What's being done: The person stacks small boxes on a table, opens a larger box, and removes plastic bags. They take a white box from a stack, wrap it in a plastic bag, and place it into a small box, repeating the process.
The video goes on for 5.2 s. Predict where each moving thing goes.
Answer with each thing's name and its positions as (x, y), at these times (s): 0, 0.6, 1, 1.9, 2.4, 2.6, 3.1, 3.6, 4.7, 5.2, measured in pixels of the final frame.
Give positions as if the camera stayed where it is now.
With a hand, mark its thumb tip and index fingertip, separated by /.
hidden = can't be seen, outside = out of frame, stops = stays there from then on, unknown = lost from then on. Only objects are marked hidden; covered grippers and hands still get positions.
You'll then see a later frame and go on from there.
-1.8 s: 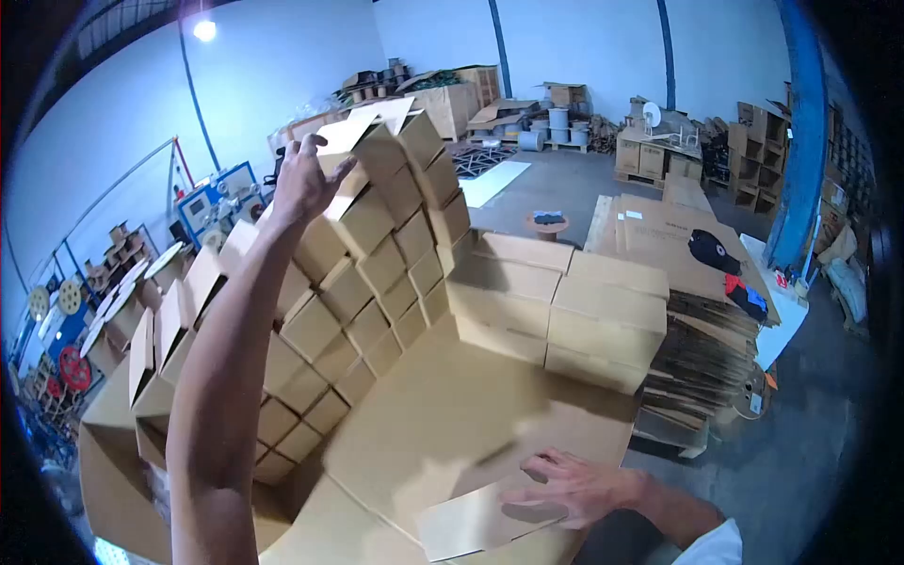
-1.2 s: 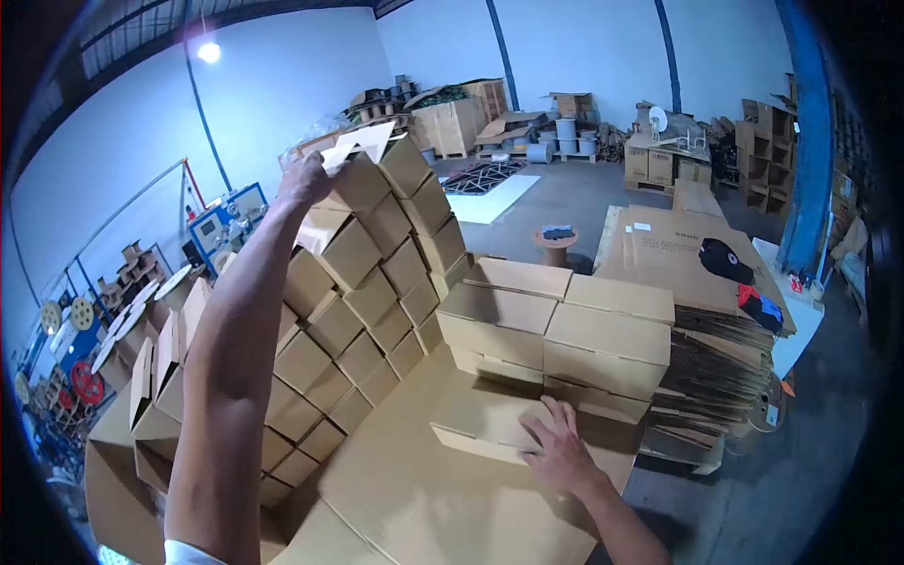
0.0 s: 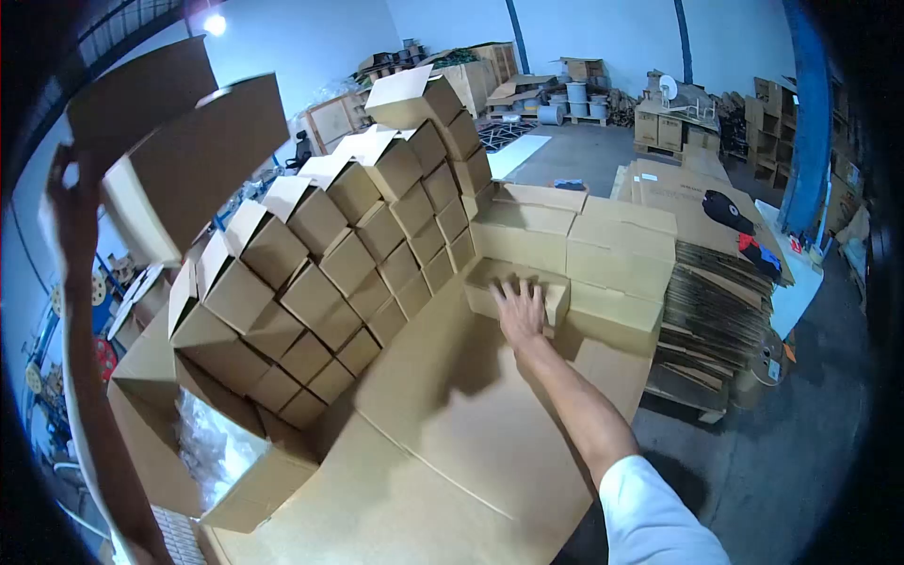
small brown cardboard box with open lid: (191, 162) (198, 337) (227, 350) (328, 563) (301, 563) (306, 561) (300, 564) (299, 550) (291, 546) (270, 529)
left hand: (86, 158)/(77, 146) (80, 358)/(61, 335) (102, 375)/(85, 354) outside outside outside outside outside/(261, 562) outside outside/(237, 552)
right hand: (505, 304)/(496, 282) (491, 299)/(482, 284) (535, 324)/(567, 295) (349, 546)/(339, 497) (318, 556)/(301, 529) (329, 527)/(324, 511) (336, 545)/(328, 536) (351, 552)/(344, 544) (324, 564)/(304, 557) (304, 539)/(285, 529)

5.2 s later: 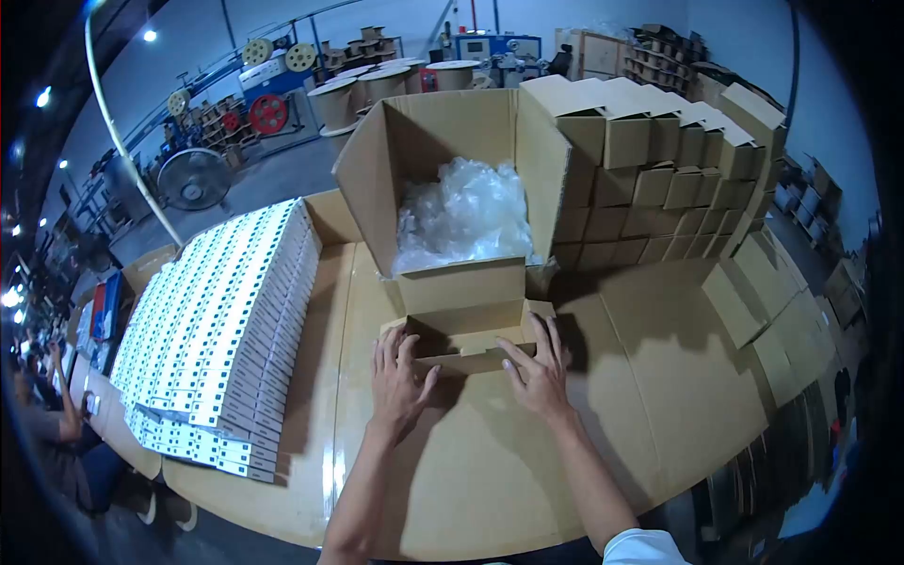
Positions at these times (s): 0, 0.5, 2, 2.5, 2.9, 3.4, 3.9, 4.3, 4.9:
small white box with logo: hidden hidden (518, 342) (535, 355) (540, 355) (533, 362) (537, 351) (489, 383) (487, 384)
clear plastic bag: hidden hidden hidden hidden hidden (435, 161) (442, 150) (451, 409) (451, 394)
left hand: (437, 369)/(416, 337) (376, 401)/(348, 365) (467, 245)/(459, 235) (477, 195)/(468, 196) (462, 151)/(455, 170) (436, 139)/(423, 147) (423, 139)/(419, 129) (448, 397)/(426, 364) (421, 400)/(428, 399)
right hand: (511, 364)/(503, 343) (509, 366)/(507, 332) (532, 358)/(536, 334) (544, 374)/(534, 369) (548, 376)/(538, 372) (542, 383)/(533, 379) (541, 381)/(528, 372) (479, 422)/(482, 394) (480, 400)/(481, 400)

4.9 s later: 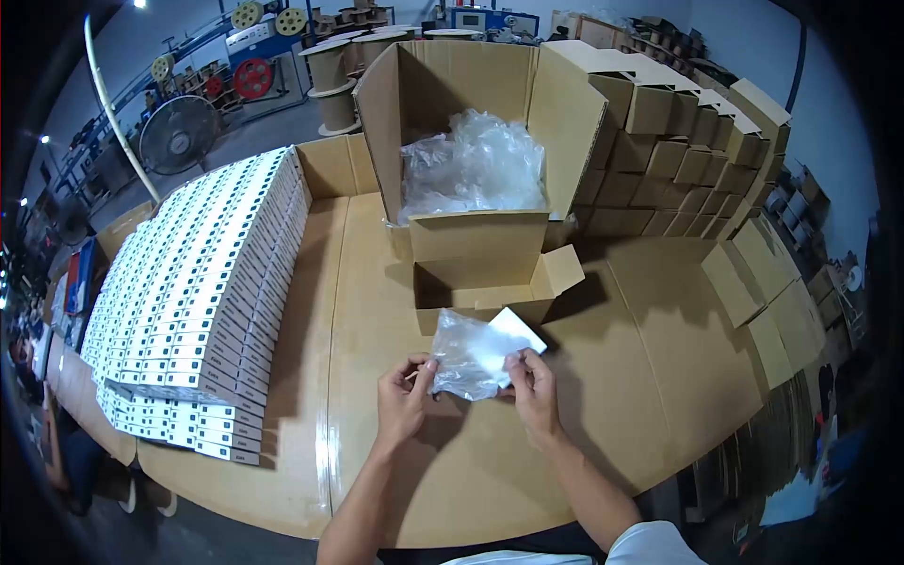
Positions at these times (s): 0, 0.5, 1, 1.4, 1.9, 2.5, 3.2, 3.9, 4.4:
small white box with logo: (507, 345) (504, 364) (537, 330) (519, 342) (505, 347) (548, 323) (523, 352) (550, 336) (538, 361)
clear plastic bag: (468, 356) (471, 352) (488, 379) (477, 375) (477, 390) (482, 393) (490, 408) stops
left hand: (435, 364)/(440, 363) (449, 375)/(447, 367) (450, 399)/(458, 392) (452, 399)/(463, 386) (463, 388)/(465, 381) (489, 404)/(473, 384) (492, 413)/(486, 398) stops
right hand: (502, 362)/(499, 363) (499, 375)/(497, 375) (543, 349)/(536, 344) (507, 370)/(513, 362) (493, 387)/(503, 376) (536, 376)/(540, 347) (513, 393)/(514, 365) (554, 353)/(581, 318) (549, 363)/(568, 346)

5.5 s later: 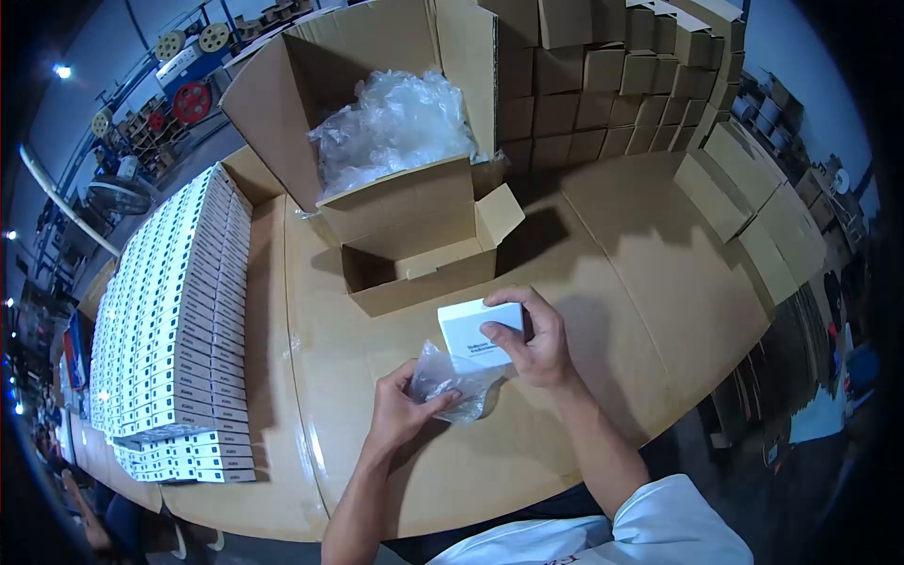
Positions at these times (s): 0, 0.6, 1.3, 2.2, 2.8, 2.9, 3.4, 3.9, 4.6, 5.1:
small white box with logo: (480, 335) (486, 341) (453, 350) (400, 332) (400, 344) (402, 343) (405, 340) (411, 354) stops
clear plastic bag: (456, 386) (448, 389) (446, 399) (423, 387) (422, 396) (425, 396) (417, 391) (427, 387) (420, 375) (415, 353)
left hand: (457, 394)/(446, 372) (456, 395)/(444, 372) (459, 404)/(448, 371) (386, 354)/(403, 346) (381, 361)/(402, 345) (382, 361)/(401, 345) (385, 355)/(397, 343) (389, 360)/(400, 344) (384, 352)/(388, 348) (386, 356)/(389, 351)
right hand: (481, 328)/(490, 304) (489, 321)/(491, 307) (456, 343)/(478, 327) (451, 366)/(454, 354) (447, 379)/(445, 369) (450, 373)/(449, 364) (440, 366)/(448, 358) (456, 338)/(466, 339) (441, 355)/(441, 319) (451, 347)/(445, 323)

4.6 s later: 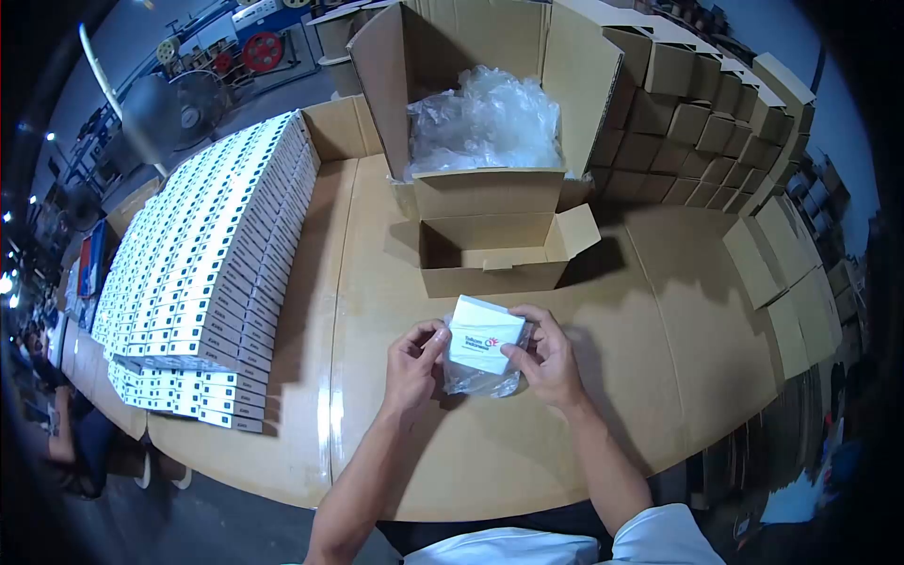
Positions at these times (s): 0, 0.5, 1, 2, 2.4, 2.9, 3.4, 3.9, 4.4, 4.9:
small white box with logo: (484, 338) (484, 343) (490, 359) (498, 354) (488, 357) (560, 220) (538, 235) (551, 244) stops
clear plastic bag: (482, 362) (485, 339) (490, 359) (498, 354) (488, 357) (560, 217) (537, 234) (550, 242) stops
small white box with logo: hidden hidden hidden hidden hidden hidden (189, 355) (186, 379) (414, 375) (491, 349)
left hand: (445, 333)/(448, 331) (449, 336)/(452, 332) (477, 364)/(480, 350) (480, 368)/(488, 348) (475, 363)/(465, 328) (213, 351)/(194, 333) (206, 360)/(185, 352) (210, 390)/(183, 383) (408, 408)/(370, 380) (463, 120)/(450, 101)
right hand: (503, 348)/(510, 313) (516, 341)/(516, 318) (512, 359)/(503, 352) (516, 361)/(514, 337) (519, 360)/(511, 341) (569, 256)/(584, 241) (560, 246)/(565, 226) (575, 241)/(586, 231) (433, 383)/(435, 340) (511, 346)/(494, 342)

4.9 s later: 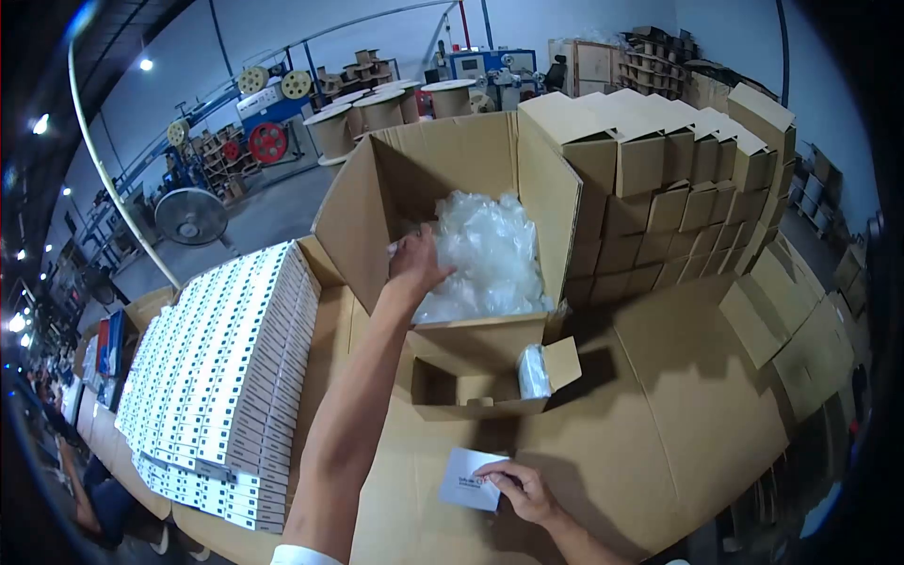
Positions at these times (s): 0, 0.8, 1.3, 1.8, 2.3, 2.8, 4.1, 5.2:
small white box with logo: (473, 479) (502, 451) (488, 460) (494, 468) (488, 460) (485, 463) (469, 487) (512, 454)
clear plastic bag: hidden (466, 471) (477, 501) (480, 486) (464, 492) (467, 498) (455, 516) (485, 502)
left hand: (440, 259)/(426, 242) (443, 473)/(444, 447) (448, 479)/(453, 495) (432, 482)/(428, 472) (437, 481)/(444, 494) (448, 490)/(435, 479) (435, 489)/(429, 506) (486, 514)/(473, 485)
right hand: (492, 475)/(477, 472) (503, 492)/(501, 464) (495, 477)/(498, 480) (505, 468)/(498, 476) (485, 499)/(494, 472) (487, 483)/(497, 480) (466, 514)/(476, 498) (522, 479)/(555, 448)

